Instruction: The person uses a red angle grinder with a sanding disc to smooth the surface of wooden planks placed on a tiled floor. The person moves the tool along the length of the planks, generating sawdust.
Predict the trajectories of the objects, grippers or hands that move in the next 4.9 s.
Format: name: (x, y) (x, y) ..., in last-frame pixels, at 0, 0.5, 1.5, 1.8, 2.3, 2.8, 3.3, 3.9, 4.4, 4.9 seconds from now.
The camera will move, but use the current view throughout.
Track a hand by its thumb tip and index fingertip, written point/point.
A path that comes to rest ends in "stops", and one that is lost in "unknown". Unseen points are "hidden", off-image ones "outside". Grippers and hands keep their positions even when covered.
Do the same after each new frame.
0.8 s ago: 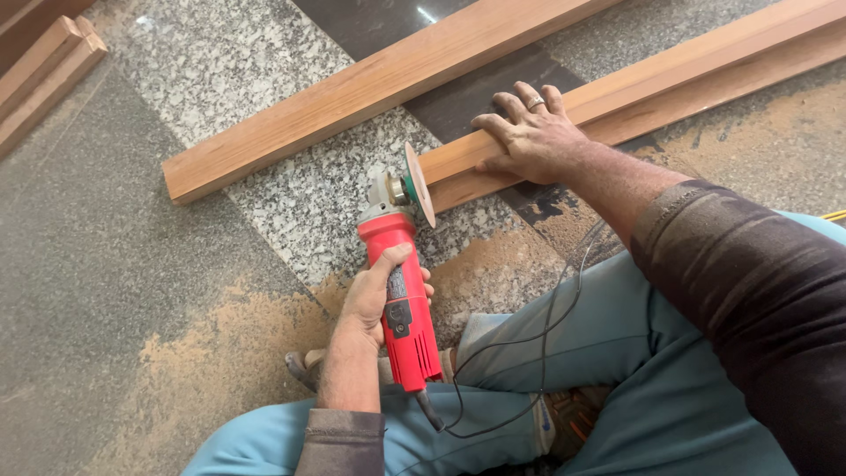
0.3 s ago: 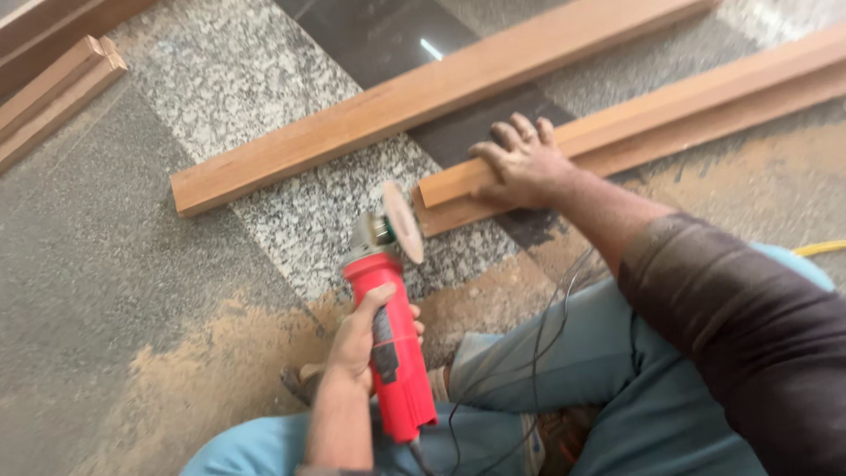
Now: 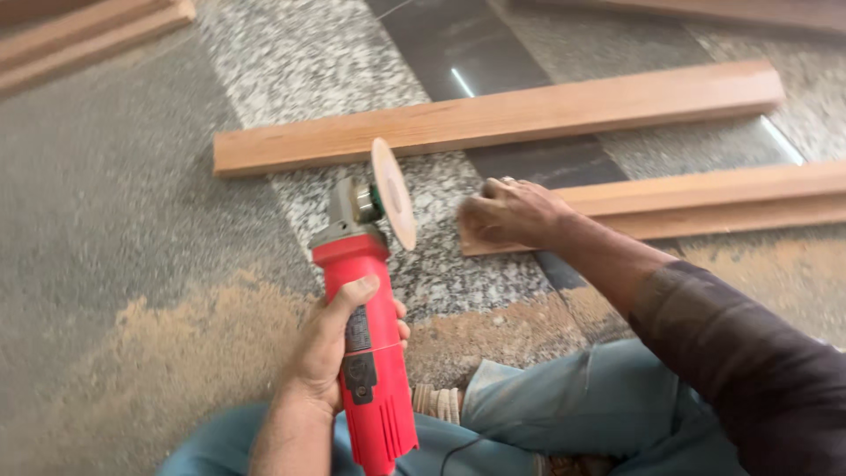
red angle grinder with sanding disc: (369, 324) (374, 298) (421, 307) (437, 308) (439, 312) (440, 322) (437, 312) (439, 273) (438, 299) (387, 333)
left hand: (365, 281)/(389, 301) (364, 256)/(385, 259) (430, 268)/(438, 278) (446, 274)/(455, 299) (448, 278)/(457, 305) (451, 289)/(457, 316) (448, 277)/(457, 306) (450, 238)/(456, 267) (449, 266)/(455, 294) (389, 293)/(406, 318)
right hand: (477, 241)/(463, 214) (490, 231)/(457, 225) (522, 229)/(529, 186) (526, 225)/(535, 179) (526, 226)/(535, 180) (527, 227)/(536, 181) (525, 227)/(534, 186) (525, 227)/(533, 186) (528, 222)/(535, 180) (475, 237)/(466, 207)

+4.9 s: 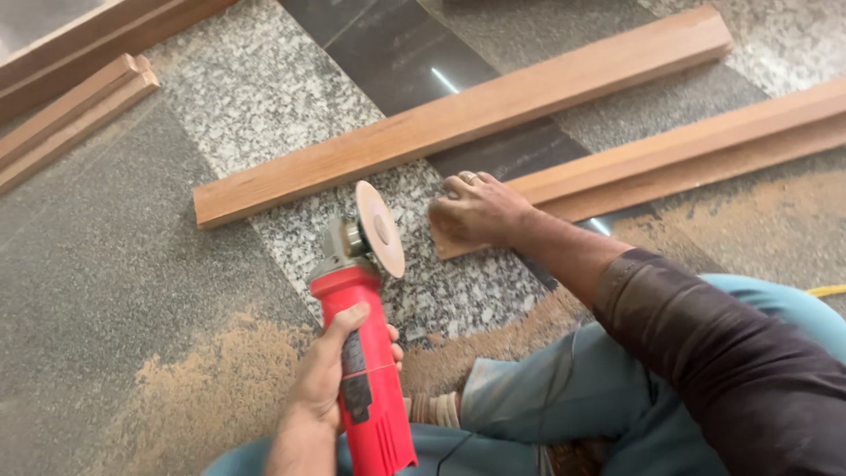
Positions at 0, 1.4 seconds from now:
red angle grinder with sanding disc: (365, 346) (351, 324)
left hand: (357, 307)/(383, 328) (343, 310)/(365, 312)
right hand: (443, 234)/(429, 207) (568, 220)/(549, 151)

